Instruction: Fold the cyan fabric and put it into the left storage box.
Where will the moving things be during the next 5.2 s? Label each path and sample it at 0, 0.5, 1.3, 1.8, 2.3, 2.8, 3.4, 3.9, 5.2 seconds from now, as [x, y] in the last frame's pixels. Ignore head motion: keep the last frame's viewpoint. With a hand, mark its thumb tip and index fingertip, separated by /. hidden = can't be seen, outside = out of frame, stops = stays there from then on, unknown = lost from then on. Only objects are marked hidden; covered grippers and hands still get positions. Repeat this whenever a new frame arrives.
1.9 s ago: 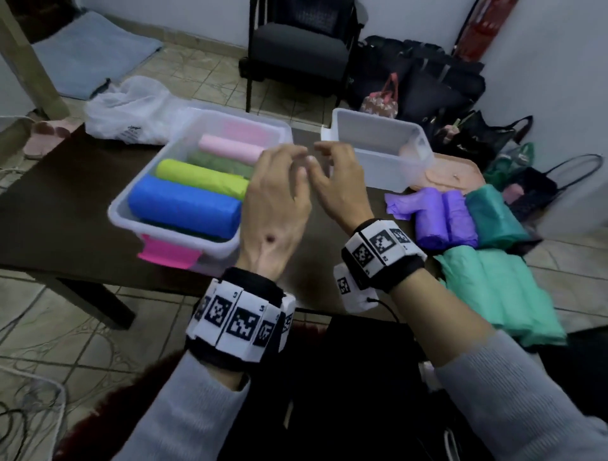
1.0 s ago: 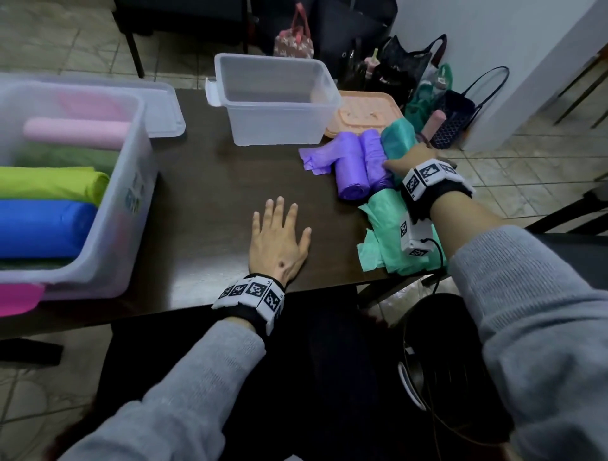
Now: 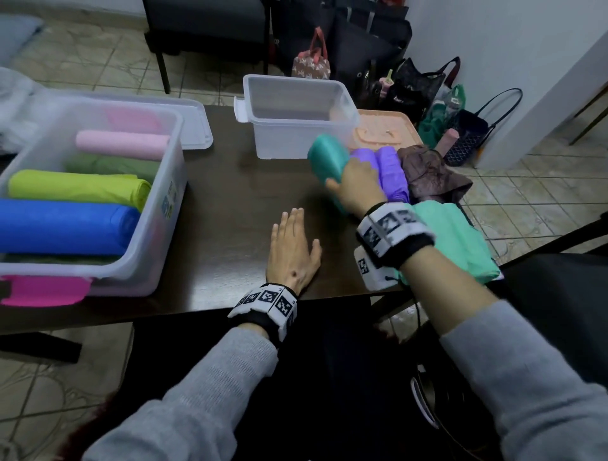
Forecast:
teal plastic bag roll: [332, 166] [276, 197] [247, 192] [245, 197] [287, 207] [280, 215] [278, 217] [274, 227] [264, 238]
left hand: [315, 236]/[297, 205] [298, 230]/[248, 188] [205, 203]/[209, 202] [219, 187]/[218, 193] [292, 211]/[263, 205] [274, 208]/[251, 197] [278, 182]/[249, 175] [276, 181]/[262, 149] [278, 217]/[278, 189]
right hand: [330, 178]/[351, 169] [312, 158]/[313, 171] [304, 198]/[291, 189] [283, 222]/[269, 198] [281, 265]/[282, 232] [281, 275]/[269, 243] [289, 282]/[263, 261] [284, 291]/[263, 263] [267, 295]/[265, 250]

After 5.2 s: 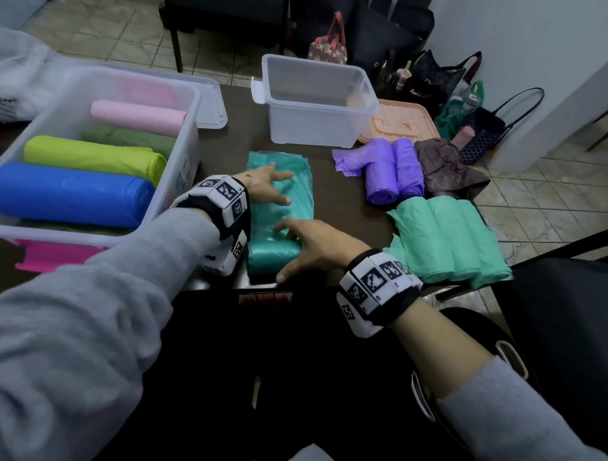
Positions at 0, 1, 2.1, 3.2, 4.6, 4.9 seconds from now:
teal plastic bag roll: [278, 221] [286, 217] [292, 224] [292, 225] [292, 229] [277, 164]
left hand: [290, 202]/[291, 173] [267, 246]/[280, 236] [298, 226]/[286, 226] [297, 225]/[291, 212] [292, 218]/[299, 209] [261, 110]/[265, 97]
right hand: [275, 279]/[275, 235] [286, 262]/[290, 228] [301, 248]/[299, 226] [298, 247]/[297, 211] [289, 244]/[305, 219] [271, 172]/[288, 168]

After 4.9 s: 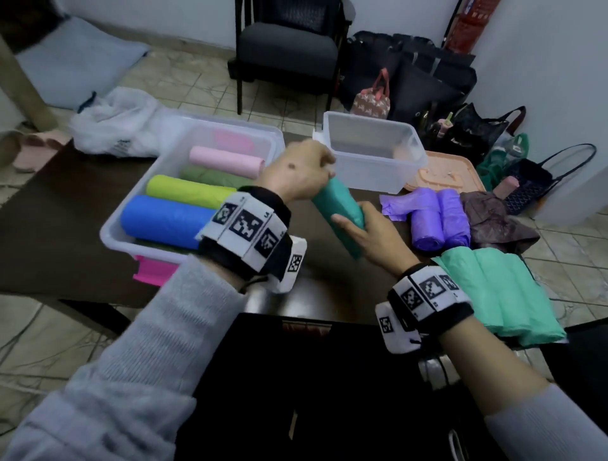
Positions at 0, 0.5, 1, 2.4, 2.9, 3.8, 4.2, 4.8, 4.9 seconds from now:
teal plastic bag roll: [340, 211] [196, 145] [192, 172] [208, 176] stops
mint green plastic bag roll: [470, 285] [470, 285] [470, 285] [470, 285] [468, 279] [371, 235] [350, 255] [355, 252] [342, 249]
left hand: [334, 167]/[335, 155] [149, 139]/[152, 162] [175, 150]/[160, 174] [358, 200]/[349, 182] [374, 293]/[356, 256] [316, 220]/[321, 236] [318, 238]/[308, 235] [338, 283]/[336, 276] [349, 305]/[352, 287]
right hand: [333, 216]/[345, 212] [188, 153]/[213, 146] [194, 165]/[214, 177] [355, 186]/[356, 176] [452, 273]/[485, 265] [357, 242]/[350, 209] [333, 275]/[337, 222] [349, 248]/[361, 261] [345, 251]/[350, 244]

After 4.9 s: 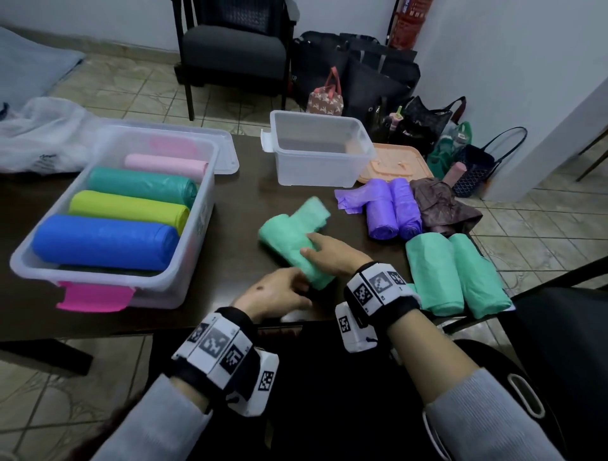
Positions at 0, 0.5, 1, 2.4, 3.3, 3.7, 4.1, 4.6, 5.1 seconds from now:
mint green plastic bag roll: [295, 247] [302, 260] [280, 263] [298, 274] [299, 262] [300, 263] [296, 268] [291, 273] [290, 275]
left hand: [309, 302]/[312, 284] [278, 278]/[290, 235] [261, 218]/[250, 225] [277, 240]/[254, 225] [295, 196]/[283, 199] [298, 162]/[280, 168] [300, 227]/[283, 209] [301, 243]/[278, 212] [297, 243]/[277, 212]
right hand: [302, 249]/[307, 241] [338, 240]/[330, 243] [288, 278]/[286, 257] [310, 298]/[308, 257] [304, 310]/[295, 285] [300, 310]/[289, 283] [300, 308]/[288, 281] [290, 316]/[280, 288] [288, 317]/[287, 278]

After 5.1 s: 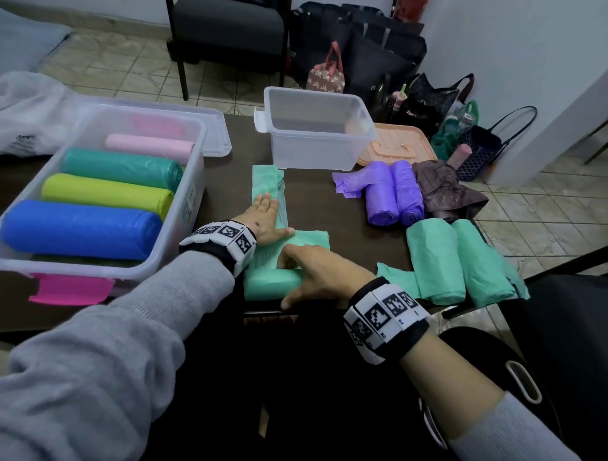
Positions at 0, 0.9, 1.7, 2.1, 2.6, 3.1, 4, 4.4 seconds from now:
mint green plastic bag roll: [282, 263] [284, 249] [295, 260] [286, 247] [289, 256] [282, 250] [272, 238] [215, 169]
left hand: [292, 229]/[271, 197] [269, 276]/[277, 240] [265, 272]/[279, 243] [270, 253]/[286, 228] [268, 268]/[279, 233] [276, 253]/[278, 226] [266, 232]/[274, 217] [222, 116]/[230, 118]
right hand: [280, 307]/[280, 267] [287, 274]/[292, 238] [294, 264]/[294, 250] [287, 263]/[292, 239] [290, 268]/[291, 248] [297, 256]/[285, 240] [274, 259]/[282, 237] [240, 201]/[252, 187]

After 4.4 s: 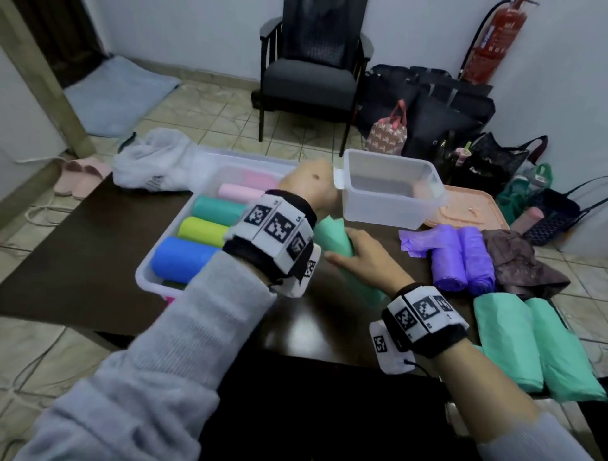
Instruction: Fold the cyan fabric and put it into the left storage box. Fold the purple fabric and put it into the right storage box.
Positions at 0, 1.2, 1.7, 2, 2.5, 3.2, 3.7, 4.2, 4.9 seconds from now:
mint green plastic bag roll: [344, 252] [234, 187] [223, 190] [224, 189] [230, 197] stops
large clear box with pink latches: [204, 233] [204, 233] [204, 233] [204, 233] [229, 243] [211, 237] [205, 233] [194, 231] [194, 231]
small clear box with white latches: [391, 188] [391, 188] [391, 188] [391, 188] [391, 188] [391, 188] [391, 188] [391, 189] [376, 198]
left hand: [323, 186]/[326, 185] [218, 174]/[212, 192] [222, 186]/[202, 188] [228, 156]/[208, 162] [183, 206]/[166, 218] [133, 235]/[139, 241] [128, 231]/[124, 235] [358, 294]/[330, 262] [346, 298]/[311, 266]
right hand: [322, 254]/[332, 241] [223, 188]/[237, 188] [229, 195]/[227, 184] [230, 184]/[233, 177] [277, 210]/[280, 208] [270, 210]/[263, 206] [263, 203]/[260, 204] [435, 198]/[446, 212] [416, 217]/[418, 214]

